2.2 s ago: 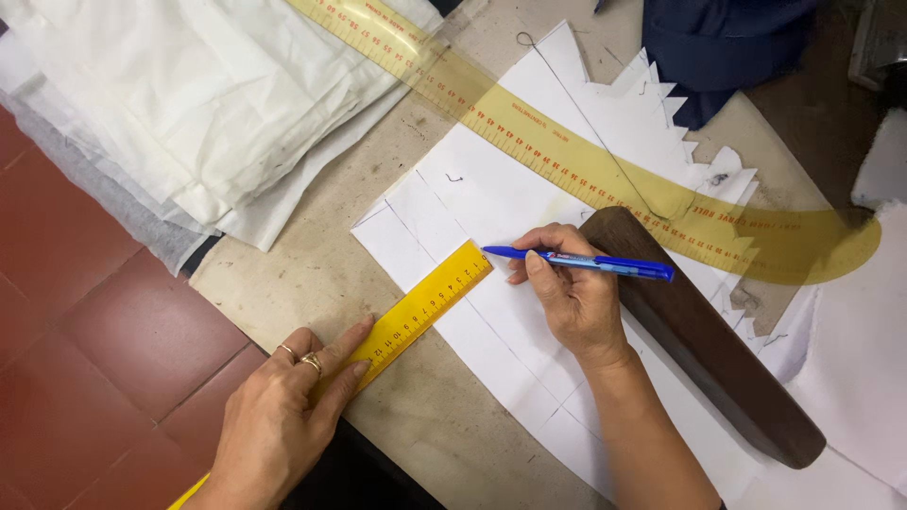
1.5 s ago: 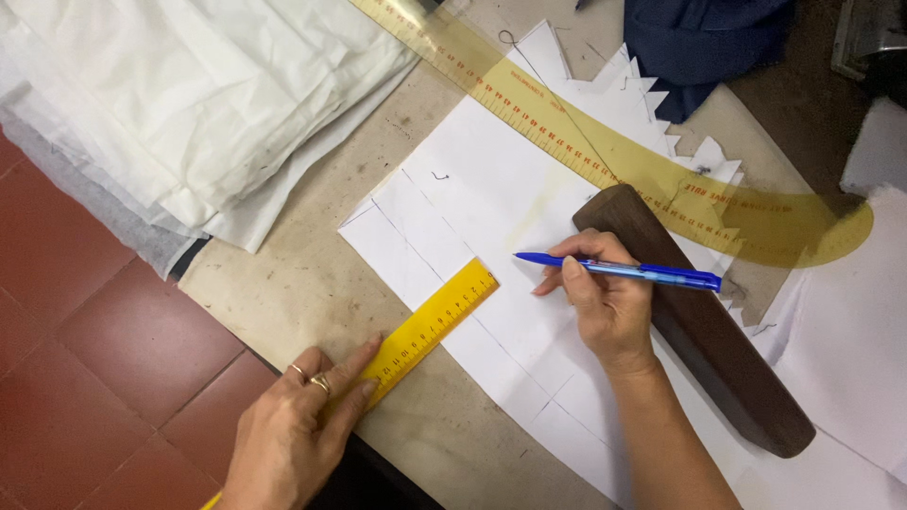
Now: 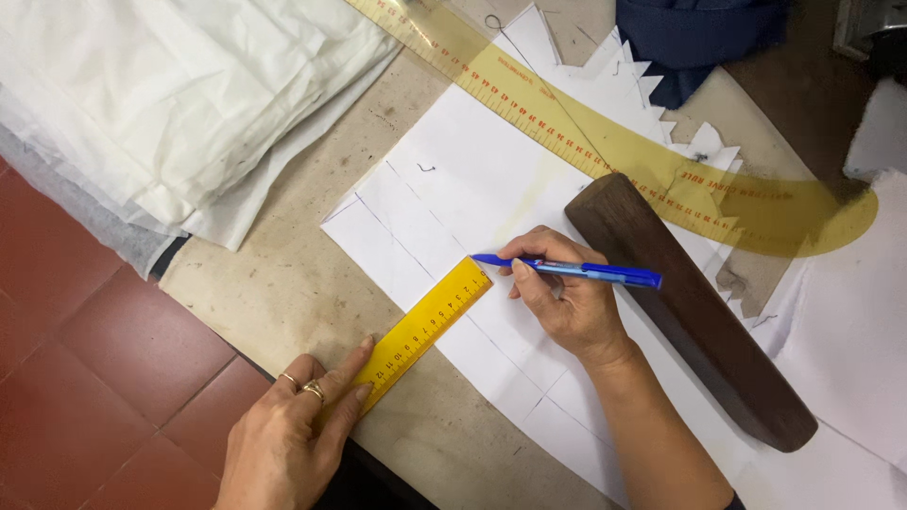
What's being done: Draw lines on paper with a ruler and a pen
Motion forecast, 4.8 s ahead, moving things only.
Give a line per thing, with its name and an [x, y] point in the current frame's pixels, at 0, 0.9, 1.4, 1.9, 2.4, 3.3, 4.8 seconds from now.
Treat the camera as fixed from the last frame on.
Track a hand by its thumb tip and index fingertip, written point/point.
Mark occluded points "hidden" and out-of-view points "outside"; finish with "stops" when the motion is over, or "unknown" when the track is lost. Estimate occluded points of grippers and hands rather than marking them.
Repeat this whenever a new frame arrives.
yellow straight ruler: [380, 367] [416, 393] [416, 393] [414, 394] [419, 421] [444, 416] [463, 434]
blue pen: [567, 268] [615, 288] [614, 289] [622, 293] [626, 303] [648, 310] [665, 331]
left hand: [359, 394]/[365, 340] [392, 420]/[401, 368] [392, 421]/[400, 368] [388, 424]/[396, 370] [396, 444]/[403, 390] [429, 436]/[431, 380] [448, 461]/[453, 405]
right hand: [520, 264]/[506, 262] [560, 282]/[548, 283] [558, 286]/[548, 287] [566, 293]/[557, 298] [576, 292]/[562, 283] [592, 313]/[582, 303] [614, 334]/[597, 324]

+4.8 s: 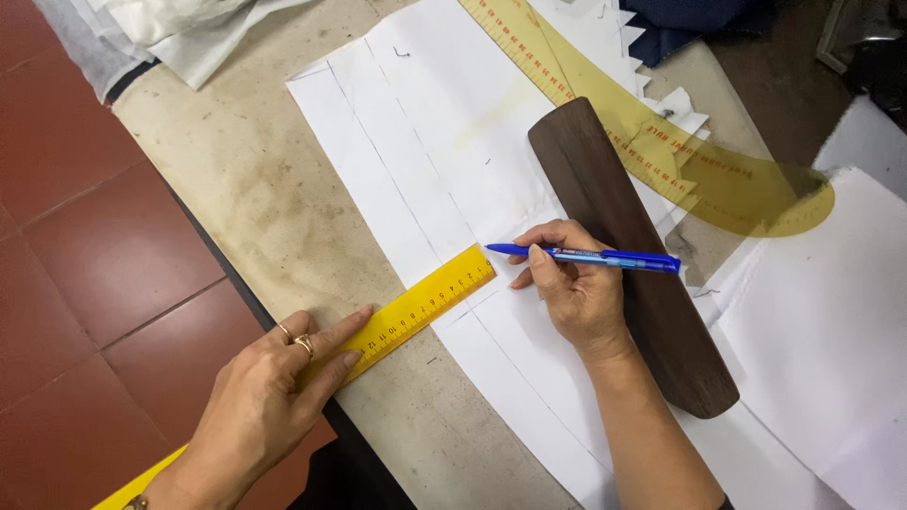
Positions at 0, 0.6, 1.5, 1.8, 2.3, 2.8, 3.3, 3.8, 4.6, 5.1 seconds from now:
yellow straight ruler: [368, 340] [371, 342] [389, 363] [389, 363] [388, 364] [409, 382] [409, 381] [409, 382] [430, 407] [429, 408]
blue pen: [582, 256] [577, 258] [601, 280] [600, 280] [606, 287] [618, 305] [620, 304] [624, 308] [642, 340] [638, 337]
left hand: [345, 360]/[366, 311] [347, 364]/[368, 312] [364, 385]/[384, 333] [364, 386]/[383, 334] [358, 387]/[381, 334] [386, 407]/[401, 352] [385, 406]/[402, 352] [383, 408]/[400, 353] [407, 436]/[423, 380] [406, 436]/[420, 382]
right hand: [532, 250]/[520, 246] [528, 251]/[515, 247] [549, 272]/[538, 272] [548, 273]/[537, 272] [552, 283]/[540, 291] [565, 292]/[553, 286] [568, 292]/[554, 290] [569, 302]/[557, 307] [592, 329]/[578, 321] [589, 328]/[575, 321]

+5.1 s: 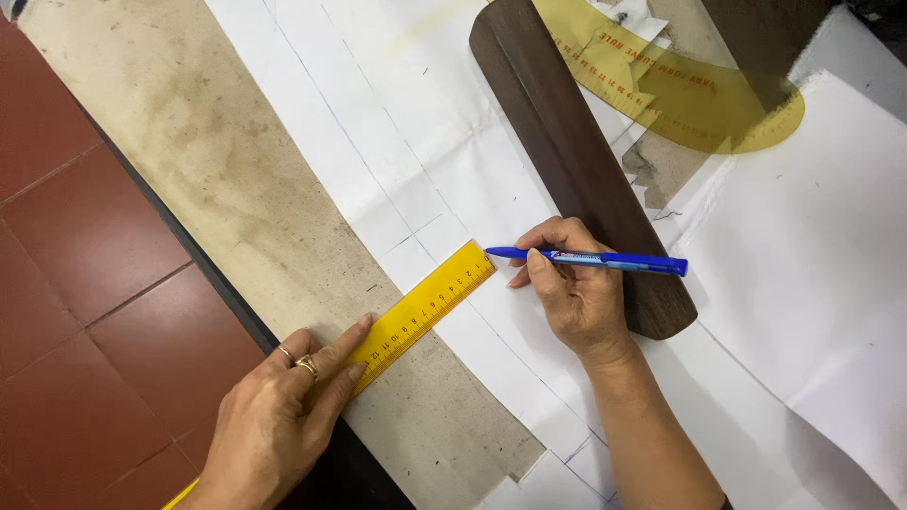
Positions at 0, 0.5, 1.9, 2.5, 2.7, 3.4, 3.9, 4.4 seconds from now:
yellow straight ruler: [376, 348] [378, 351] [397, 372] [396, 376] [399, 375] [430, 396] stops
blue pen: [585, 259] [582, 262] [606, 283] [595, 288] [628, 304] [644, 315] [639, 313] [630, 317]
left hand: [351, 377]/[366, 322] [348, 378]/[365, 320] [374, 402]/[386, 344] [373, 400]/[385, 344] [376, 404]/[387, 344] [406, 424]/[416, 367] stops
right hand: [533, 251]/[523, 248] [529, 254]/[518, 254] [556, 278]/[542, 269] [548, 284]/[535, 275] [573, 301]/[563, 302] [591, 309]/[578, 298] [588, 309]/[573, 297] [586, 314]/[570, 303]

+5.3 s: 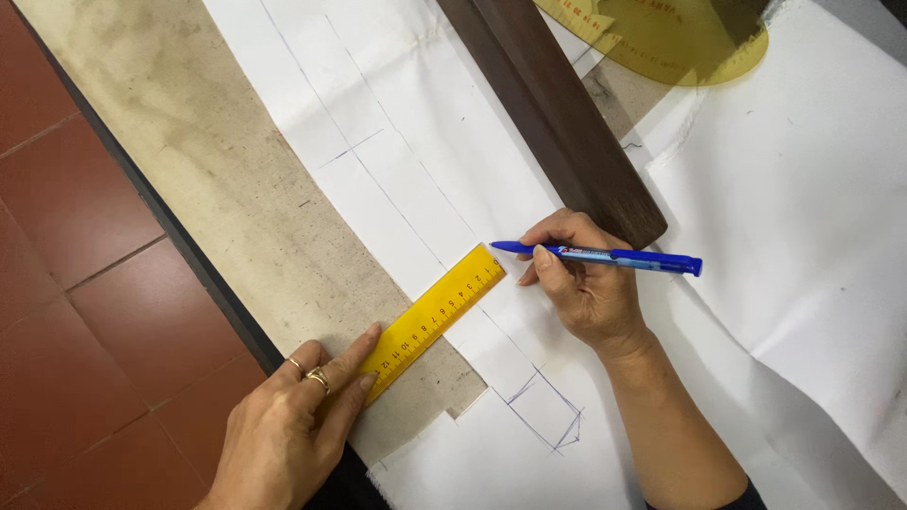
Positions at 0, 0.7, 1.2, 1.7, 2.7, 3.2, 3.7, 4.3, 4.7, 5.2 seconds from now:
yellow straight ruler: [387, 356] [388, 353] [385, 357] [396, 381] [415, 384] [416, 384] [418, 386] [435, 403] stops
blue pen: [597, 255] [590, 255] [603, 248] [637, 264] [633, 273] [630, 273] [633, 278] [651, 295] [652, 295] [644, 299]
left hand: [360, 385]/[373, 326] [362, 383]/[376, 323] [364, 384]/[372, 330] [385, 404]/[393, 346] [395, 411]/[404, 355] [392, 412]/[402, 354] [393, 414]/[405, 357] [416, 433]/[426, 375] stops
right hand: [538, 248]/[529, 247] [536, 248]/[525, 251] [548, 246]/[539, 246] [581, 267]/[572, 260] [577, 273]/[565, 268] [575, 274]/[563, 269] [577, 283]/[564, 288] [596, 293]/[580, 290] [594, 295]/[580, 291] [588, 299]/[572, 295]

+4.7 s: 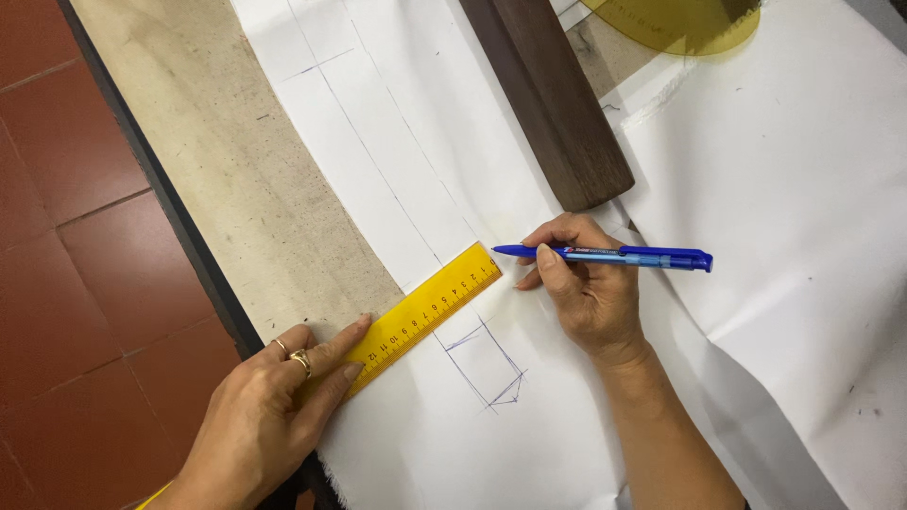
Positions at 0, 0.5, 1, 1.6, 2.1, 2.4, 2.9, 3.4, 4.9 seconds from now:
yellow straight ruler: [374, 350] [377, 347] [394, 373] [398, 376] [398, 377] [398, 376] [398, 377] [414, 401] [418, 402]
blue pen: [602, 255] [593, 257] [628, 288] [625, 291] [624, 293] [621, 293] [611, 298] [635, 322] [638, 324]
left hand: [346, 375]/[366, 318] [345, 370]/[366, 315] [364, 398]/[385, 340] [368, 404]/[386, 345] [366, 402]/[385, 347] [368, 404]/[384, 346] [368, 404]/[386, 347] [382, 426]/[399, 370] [387, 428]/[401, 371]
right hand: [543, 248]/[533, 246] [535, 250]/[523, 248] [568, 274]/[554, 271] [565, 278]/[552, 276] [568, 281]/[550, 276] [566, 281]/[549, 277] [559, 283]/[541, 282] [575, 306]/[563, 298] [578, 312]/[564, 310]

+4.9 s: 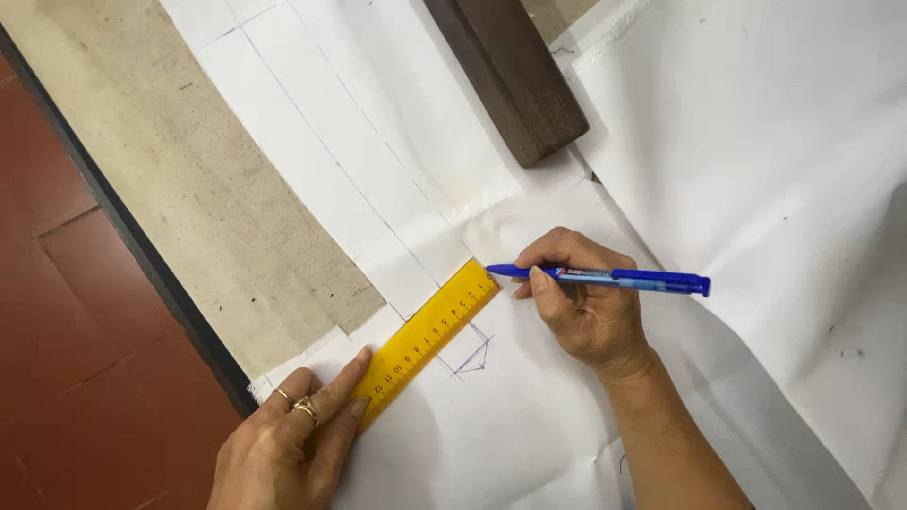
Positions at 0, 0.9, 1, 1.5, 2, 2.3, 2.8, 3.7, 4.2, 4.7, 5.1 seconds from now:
yellow straight ruler: [383, 378] [394, 392] [395, 391] [396, 391] [401, 398] [401, 399] [401, 398] [398, 403] [209, 360] [133, 261] [121, 28]
blue pen: [598, 278] [616, 289] [616, 288] [604, 297] [622, 290] [623, 292] [624, 291] [638, 294] [636, 270] [681, 436] [601, 467]
left hand: [352, 407]/[363, 348] [365, 421]/[371, 364] [366, 421]/[374, 363] [365, 423]/[374, 364] [369, 427]/[377, 369] [371, 430]/[378, 373] [371, 429]/[377, 371] [369, 429]/[376, 373] [177, 407]/[166, 337] [92, 286]/[112, 246] [117, 33]/[127, 14]
right hand: [534, 270]/[521, 270] [550, 278]/[539, 281] [549, 277]/[536, 282] [539, 285]/[527, 283] [556, 284]/[545, 294] [555, 282]/[545, 293] [556, 283]/[545, 295] [566, 289]/[557, 300] [581, 265]/[560, 268] [646, 394]/[616, 355] [597, 403]/[596, 365]

